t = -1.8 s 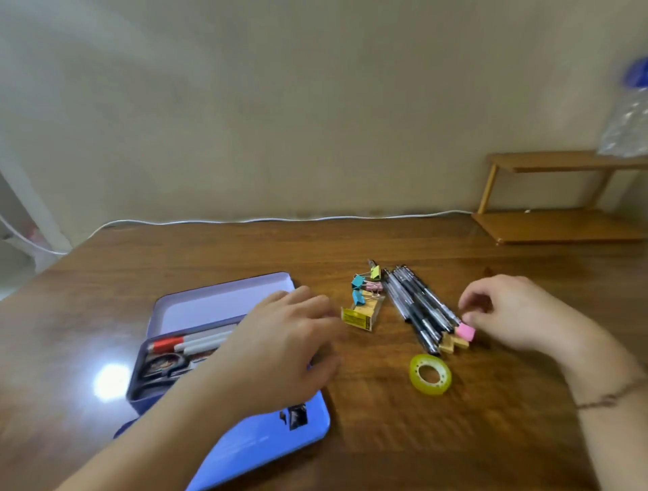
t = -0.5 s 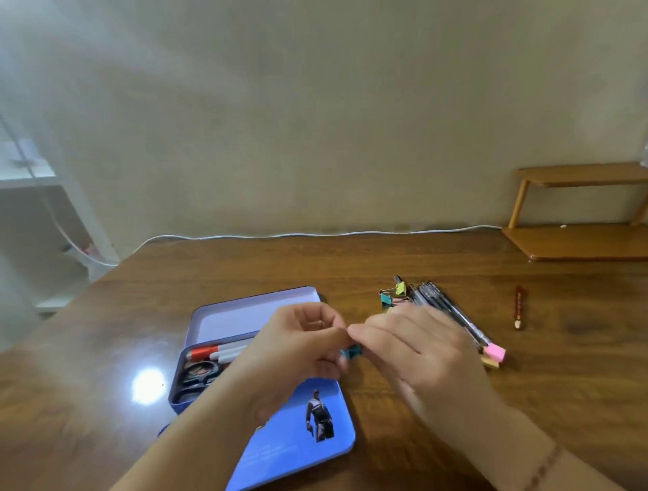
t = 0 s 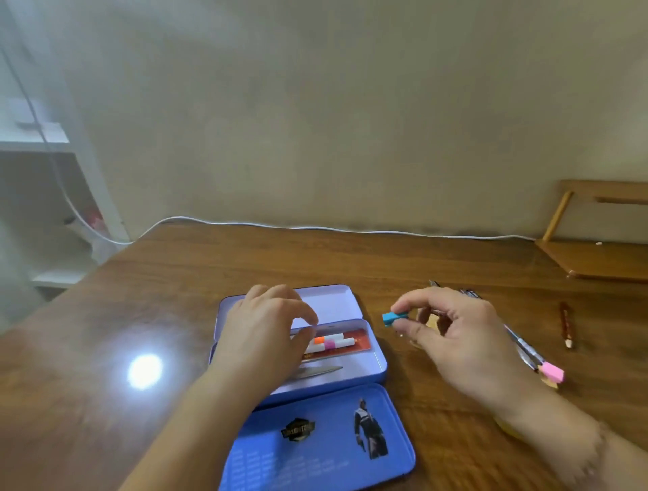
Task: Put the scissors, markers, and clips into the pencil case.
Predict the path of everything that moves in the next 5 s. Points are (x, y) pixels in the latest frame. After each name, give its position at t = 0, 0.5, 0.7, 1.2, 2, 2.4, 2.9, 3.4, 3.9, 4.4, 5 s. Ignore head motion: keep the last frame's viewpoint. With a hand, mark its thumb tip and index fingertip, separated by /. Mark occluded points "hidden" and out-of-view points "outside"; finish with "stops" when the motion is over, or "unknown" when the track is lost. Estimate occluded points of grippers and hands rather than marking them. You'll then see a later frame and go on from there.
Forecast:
teal binder clip: (392, 318) (349, 328) (353, 332) stops
yellow binder clip: (441, 294) (441, 294) (441, 294) (441, 294) (441, 307) (444, 301) (358, 369) (360, 373) (367, 371) stops
teal binder clip: (423, 305) (423, 305) (423, 305) (423, 305) (423, 305) (423, 305) (423, 305) (423, 305) (423, 304) (423, 302) (359, 340)
left hand: (315, 322)/(320, 316) (306, 333)/(310, 333) (304, 335)/(306, 335) (316, 345)/(311, 335) (339, 392)/(343, 347) (337, 392)/(343, 353) (337, 392)/(343, 356) (337, 392)/(344, 359) (336, 392)/(345, 355) (337, 391)/(344, 352) (336, 389)/(344, 350)
right hand: (392, 324)/(389, 312) (349, 313)/(349, 313) (346, 315)/(351, 315) (412, 255)/(410, 257) (438, 303)/(434, 302) (451, 295)/(439, 291) (359, 360)/(352, 358) (373, 359)/(337, 361) (408, 301)/(384, 298) (421, 308)/(410, 292) (356, 331)/(358, 331)

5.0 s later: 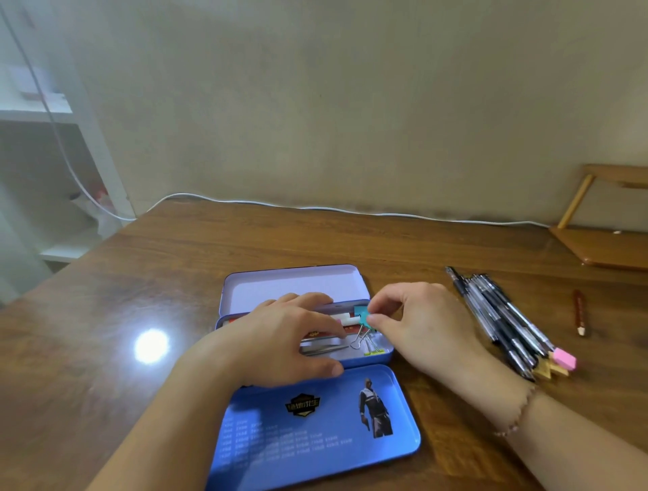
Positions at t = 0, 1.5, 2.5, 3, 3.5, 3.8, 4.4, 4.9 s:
teal binder clip: (367, 320) (381, 334) stops
pink binder clip: hidden (448, 299) (378, 300) (346, 326) (354, 336) (361, 331) stops
small yellow box: (444, 322) (444, 322) (444, 322) (444, 322) (444, 322) (444, 322) (444, 322) (470, 326)
left hand: (342, 368)/(351, 330) (357, 371)/(358, 344) (342, 358)/(343, 339) (343, 356)/(343, 349) (334, 373)/(337, 342) (341, 367)/(334, 343) (352, 368)/(354, 330) (464, 358)/(469, 338)
right hand: (364, 311)/(366, 311) (454, 296)/(432, 284) (367, 306)/(363, 295) (341, 316)/(346, 322) (373, 319)/(351, 327) (450, 239)/(430, 236) (462, 366)/(463, 331) (464, 332)/(484, 298)

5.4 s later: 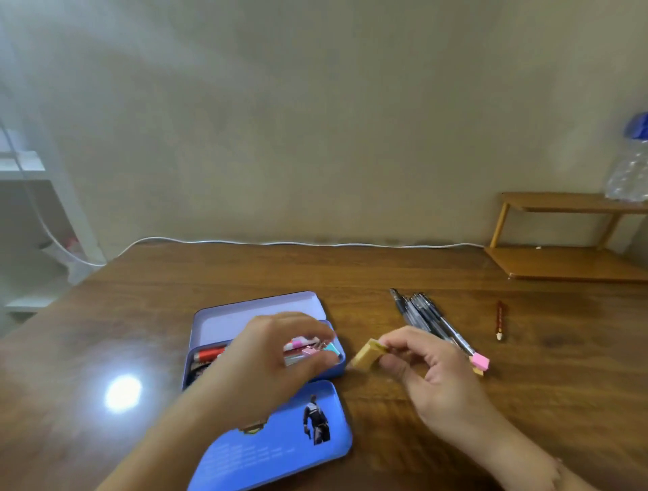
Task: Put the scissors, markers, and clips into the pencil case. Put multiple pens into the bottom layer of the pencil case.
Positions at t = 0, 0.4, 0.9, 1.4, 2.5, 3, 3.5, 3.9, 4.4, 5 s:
small yellow box: (367, 356) (270, 349) (256, 374) (266, 373) stops
black gel pen: hidden hidden hidden (399, 309) (451, 309) (469, 353) (404, 361) (442, 446) (414, 418) (408, 411)
black gel pen: hidden hidden hidden hidden hidden hidden hidden hidden (441, 331) (439, 355)
left hand: (337, 354)/(338, 338) (235, 414)/(246, 338) (240, 408)/(250, 353) (193, 414)/(173, 412) (413, 365)/(400, 345) (453, 380)/(455, 369) (404, 364)/(421, 345) (438, 465)/(446, 427) (406, 424)/(418, 406) (392, 415)/(411, 397)
right hand: (376, 357)/(367, 347) (264, 333)/(265, 335) (241, 374)/(237, 355) (399, 340)/(414, 338) (461, 297)/(465, 305) (490, 310)/(470, 298) (449, 391)/(446, 386) (454, 362)/(465, 360) (454, 337)/(459, 337) (481, 359)/(468, 354)

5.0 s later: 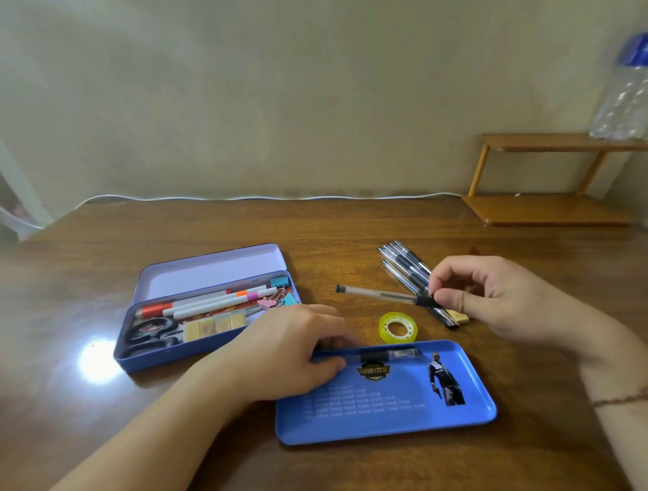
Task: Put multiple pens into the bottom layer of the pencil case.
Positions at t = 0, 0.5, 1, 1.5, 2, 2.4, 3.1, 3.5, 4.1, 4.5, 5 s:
black gel pen: (362, 355) (362, 354) (373, 370) (373, 370) (366, 354) (368, 354) (355, 356) stops
black gel pen: (397, 297) (406, 270) (376, 318) (337, 302) (381, 378) (364, 364) (358, 362) (353, 365) (354, 364) (336, 362) (348, 360)
black gel pen: hidden hidden hidden hidden hidden hidden (417, 277) (489, 272) (387, 318) (381, 357) (352, 369)
left hand: (347, 361)/(367, 342) (353, 363)/(358, 349) (373, 344)/(381, 281) (371, 333)/(356, 300) (347, 357)/(358, 350) (355, 374)/(364, 357) (352, 380)/(353, 356) (319, 389)/(325, 359) (316, 367)/(320, 362) (319, 369)/(315, 365) (333, 385)/(332, 358)
right hand: (440, 297)/(428, 294) (449, 260)/(441, 249) (401, 284)/(383, 253) (366, 336)/(348, 289) (414, 363)/(408, 357) (377, 370)/(394, 361) (435, 280)/(444, 292) (495, 212)/(467, 218) (402, 333)/(363, 321) (412, 356)/(371, 351) (360, 366)/(360, 353)

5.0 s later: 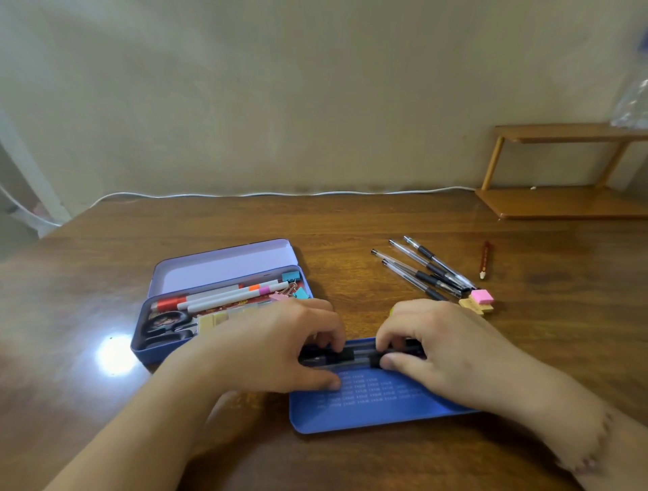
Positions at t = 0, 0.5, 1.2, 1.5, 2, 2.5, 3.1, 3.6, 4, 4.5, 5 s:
black gel pen: (421, 286) (424, 288) (384, 310) (357, 296) (366, 361) (360, 372) (357, 370) (355, 366) (352, 360) stops
black gel pen: (416, 273) (416, 273) (416, 273) (416, 273) (416, 273) (416, 273) (416, 273) (418, 272) (423, 254) (371, 361) (356, 366)
left hand: (346, 379)/(345, 352) (344, 368)/(345, 349) (368, 314)/(381, 323) (371, 309)/(379, 287) (281, 303)/(334, 304) (332, 388)/(330, 372) (330, 376)/(332, 362) (327, 371)/(316, 361) (339, 306)/(342, 287) (361, 363)/(353, 354) (336, 366)/(337, 364)
right hand: (373, 360)/(372, 347) (427, 296)/(443, 300) (394, 297)/(396, 279) (367, 313)/(360, 275) (393, 367)/(381, 357) (375, 372)/(375, 361) (458, 266)/(464, 276) (437, 286)/(441, 279) (451, 248)/(453, 254) (422, 351)/(414, 339) (401, 330)/(402, 325)

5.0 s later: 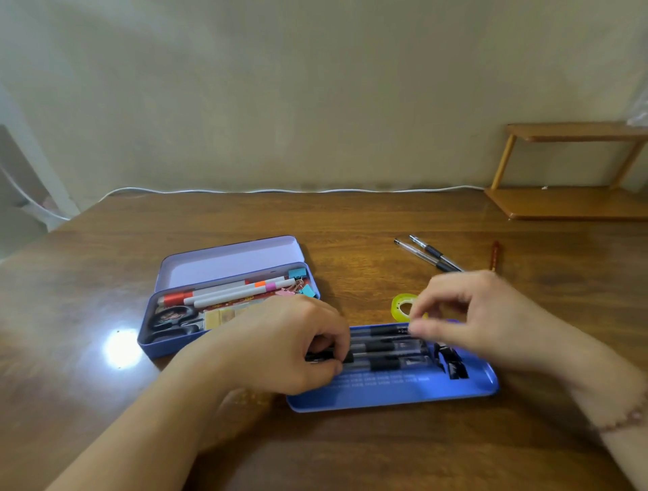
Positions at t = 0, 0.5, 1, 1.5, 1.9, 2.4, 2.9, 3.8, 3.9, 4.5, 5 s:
black gel pen: (432, 260) (436, 261) (357, 350) (360, 302) (360, 377) (363, 373) (354, 368) stops
black gel pen: (441, 257) (441, 257) (441, 257) (441, 257) (441, 257) (441, 257) (383, 227) (368, 373) (366, 373) (360, 376) (356, 376)
short red pencil: (495, 256) (495, 256) (495, 256) (495, 256) (495, 256) (495, 256) (495, 256) (495, 256) (495, 256) (495, 256) (469, 264)
left hand: (343, 364)/(344, 362) (332, 293)/(329, 299) (341, 276)/(359, 268) (341, 285)/(324, 261) (333, 309)/(332, 307) (344, 361)/(342, 338) (323, 253)/(330, 255) (342, 314)/(332, 321) (350, 344)/(340, 342) (342, 381)/(339, 364) (334, 314)/(326, 318)
right hand: (409, 329)/(410, 324) (458, 272)/(463, 270) (390, 291)/(385, 277) (371, 327)/(357, 312) (369, 380)/(364, 361) (419, 283)/(428, 284) (416, 251)/(421, 248) (417, 344)/(414, 344) (414, 362)/(405, 355) (433, 284)/(427, 285) (490, 269)/(491, 257)

